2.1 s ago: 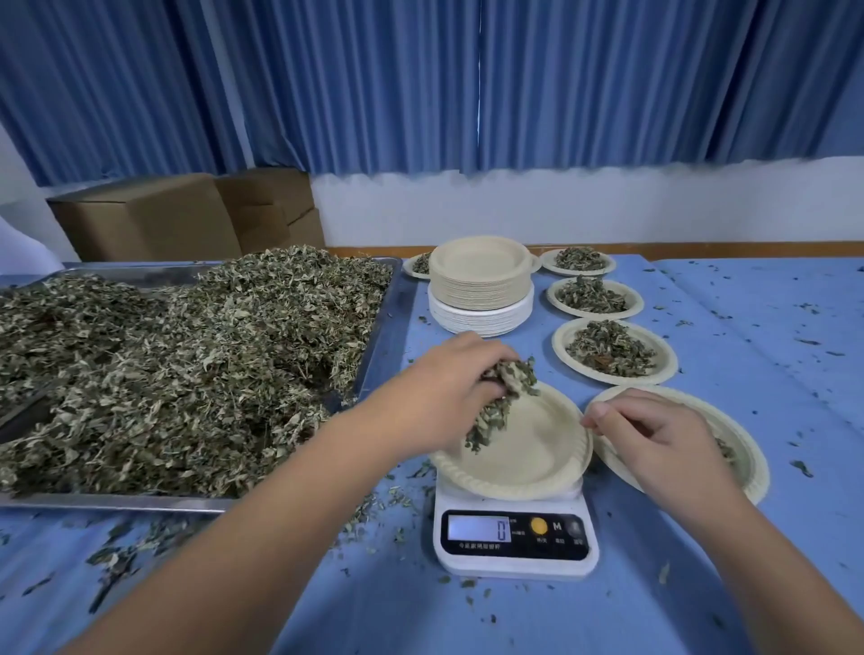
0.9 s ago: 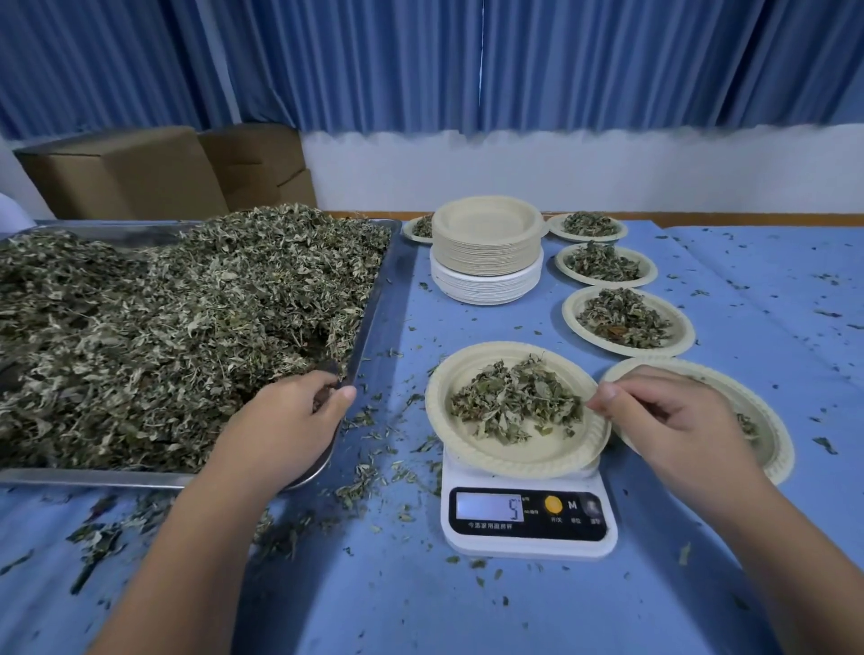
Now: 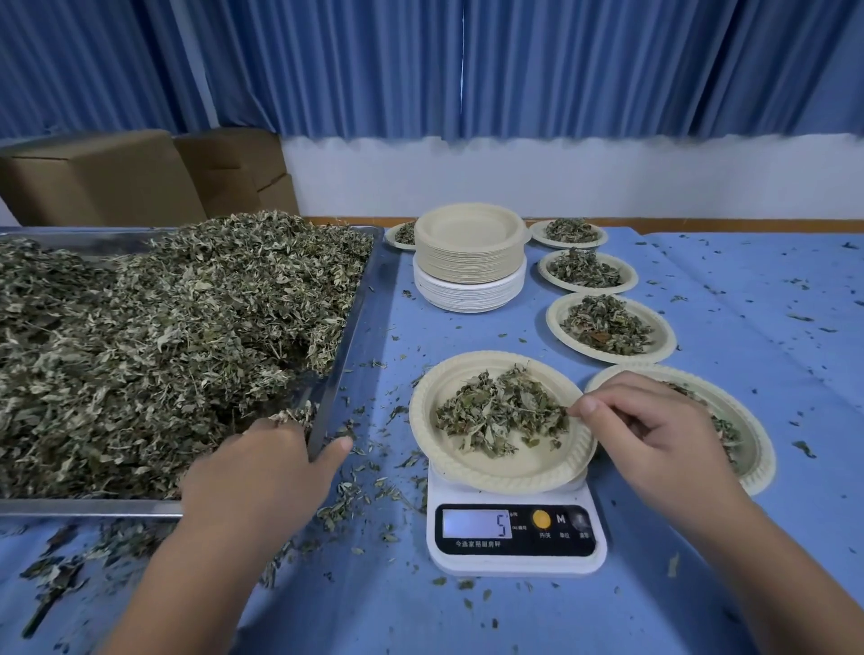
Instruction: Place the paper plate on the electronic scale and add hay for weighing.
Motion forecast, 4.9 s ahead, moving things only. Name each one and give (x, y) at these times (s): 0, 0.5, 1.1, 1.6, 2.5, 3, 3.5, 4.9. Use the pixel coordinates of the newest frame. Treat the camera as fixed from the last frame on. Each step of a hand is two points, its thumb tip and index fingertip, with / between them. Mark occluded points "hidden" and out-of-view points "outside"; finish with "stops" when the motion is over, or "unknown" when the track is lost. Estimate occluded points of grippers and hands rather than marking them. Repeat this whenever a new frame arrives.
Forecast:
small clump of dried hay: hidden hidden (289, 405) (492, 326) (478, 380) (478, 380) (478, 380) hidden
left hand: (345, 430)/(302, 457) (341, 411)/(300, 445) (294, 358)/(280, 407) (499, 252)/(474, 302) (506, 299)/(519, 327) (394, 358)/(407, 350) (458, 370)/(498, 338) (286, 385)/(295, 357)
right hand: (580, 404)/(570, 424) (583, 403)/(575, 425) (590, 399)/(583, 426) (591, 397)/(585, 425) (590, 396)/(584, 421) (585, 398)/(579, 424) (601, 392)/(585, 428) (592, 396)/(586, 429)

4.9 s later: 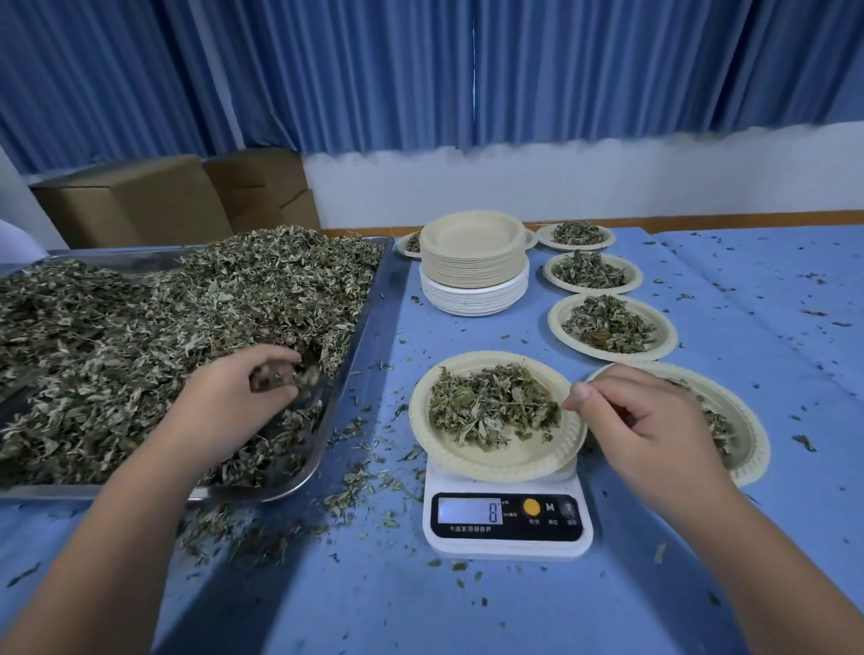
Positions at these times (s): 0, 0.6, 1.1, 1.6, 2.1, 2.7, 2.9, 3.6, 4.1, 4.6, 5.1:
pinch of dried hay: hidden hidden hidden hidden hidden hidden (459, 400) (458, 394) (405, 362) (288, 374) hidden
left hand: (296, 385)/(305, 359) (399, 353)/(411, 348) (401, 380)/(412, 372) (407, 378)/(419, 371) (410, 382)/(428, 379) (454, 378)/(464, 360) (485, 423)/(490, 379) (472, 401)/(489, 379) (421, 365)/(431, 348) (300, 373)/(313, 349) (382, 376)/(394, 357)
right hand: (576, 389)/(571, 421) (579, 385)/(564, 412) (580, 392)/(569, 402) (580, 392)/(570, 399) (581, 391)/(570, 400) (588, 386)/(580, 402) (585, 386)/(577, 401) (586, 386)/(580, 400) (585, 388)/(581, 406) (586, 388)/(577, 401) (587, 391)/(574, 392)

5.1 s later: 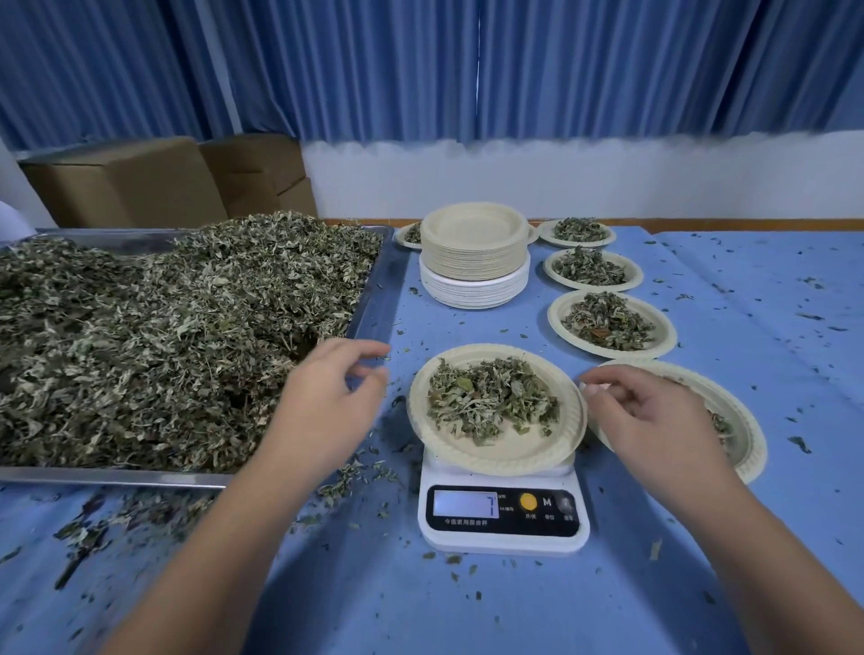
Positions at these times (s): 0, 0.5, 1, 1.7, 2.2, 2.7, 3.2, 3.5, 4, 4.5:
beige paper plate: (497, 409) (494, 408) (492, 402) (557, 254) (634, 192) (677, 240) (664, 235) stops
left hand: (380, 365)/(393, 346) (408, 383)/(413, 363) (387, 388)/(399, 369) (481, 217)/(499, 201) (563, 151)/(571, 145) (575, 175)/(582, 176) (579, 178)/(581, 179) (562, 167)/(570, 167) (450, 223)/(460, 214) (344, 353)/(358, 346)
right hand: (587, 387)/(575, 387) (575, 399)/(567, 392) (578, 416)/(561, 403) (617, 259)/(604, 251) (691, 202)/(698, 196) (697, 253)/(695, 249) (672, 242)/(673, 246) (666, 240)/(662, 248) (618, 230)/(610, 233) (604, 295)/(595, 299)

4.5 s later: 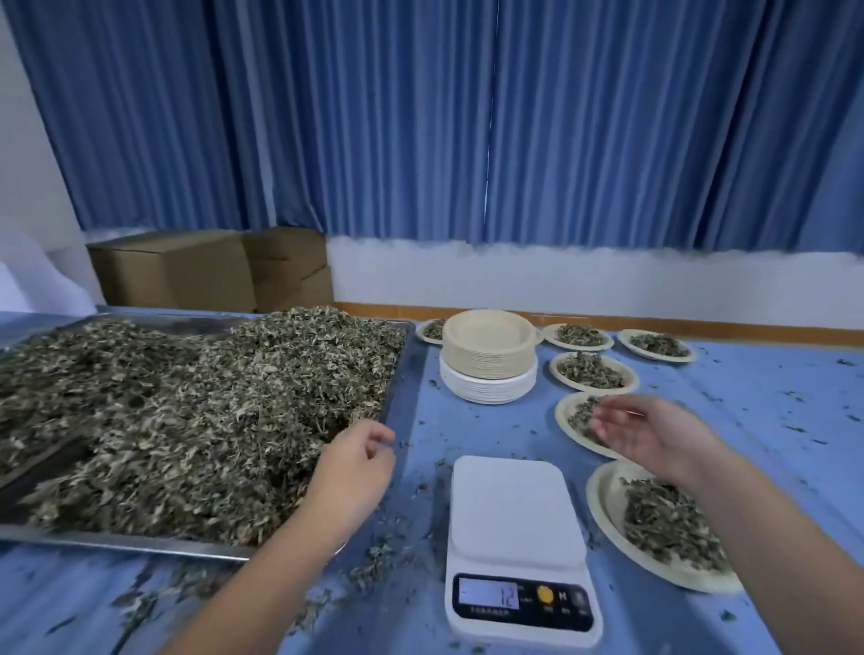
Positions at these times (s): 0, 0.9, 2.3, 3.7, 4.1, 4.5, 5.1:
beige paper plate: (490, 332) (485, 333) (512, 491) (517, 504) stops
handful of dried hay: hidden hidden hidden hidden (325, 459) (499, 437) (514, 507)
left hand: (383, 442)/(395, 437) (395, 447)/(392, 430) (370, 442)/(384, 438) (355, 495)/(331, 509) (355, 426)/(343, 435) (521, 409)/(500, 436) (419, 441)/(427, 430)
right hand: (604, 403)/(596, 406) (488, 348)/(492, 360) (561, 550)/(536, 541) (589, 502)/(582, 523) (586, 493)/(587, 519) (600, 491)/(597, 509) (599, 491)/(594, 508)

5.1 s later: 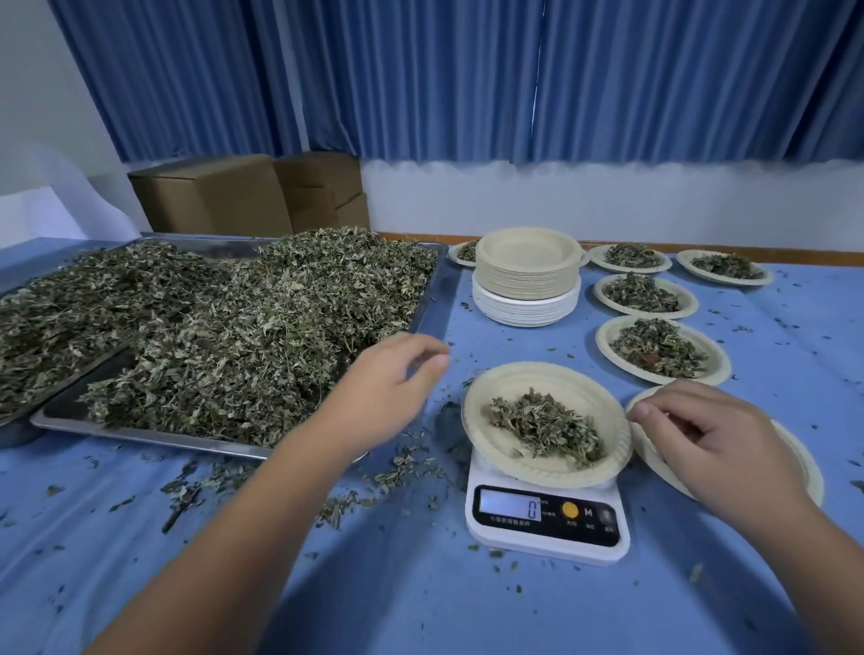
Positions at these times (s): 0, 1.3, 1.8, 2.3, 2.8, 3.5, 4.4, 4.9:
small clump of dried hay: hidden hidden hidden hidden hidden (356, 418) (415, 341) (558, 378)
left hand: (443, 355)/(452, 345) (397, 454)/(407, 457) (456, 375)/(468, 346) (344, 403)/(324, 412) (385, 408)/(351, 420) (395, 416)/(368, 420) (442, 335)/(439, 331) (602, 391)/(591, 360)
right hand: (640, 413)/(632, 430) (632, 411)/(628, 434) (629, 414)/(627, 439) (626, 416)/(620, 438) (622, 418)/(619, 441) (619, 417)/(615, 442) (626, 413)/(623, 439) (624, 410)/(623, 433)

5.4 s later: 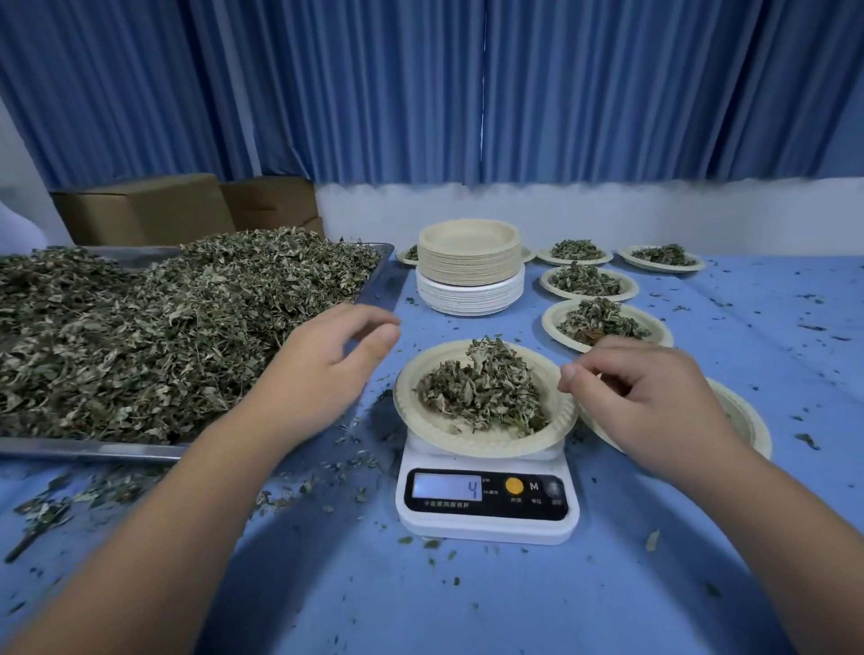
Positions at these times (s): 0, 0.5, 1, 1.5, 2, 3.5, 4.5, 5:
beige paper plate: (486, 398) (486, 398) (488, 399) (526, 356) (703, 317) (690, 293) (665, 281) (650, 273)
left hand: (391, 328)/(402, 324) (369, 349)/(373, 342) (411, 364)/(409, 347) (434, 331)/(443, 316) (392, 319)/(409, 316) (396, 328)/(417, 334) (401, 333)/(420, 335) (398, 327)/(415, 345)
right hand: (564, 370)/(565, 398) (573, 352)/(596, 402) (561, 376)/(561, 380) (600, 355)/(600, 339) (786, 343)/(783, 340) (720, 305)/(728, 300) (596, 239)/(592, 241) (461, 253)/(462, 264)

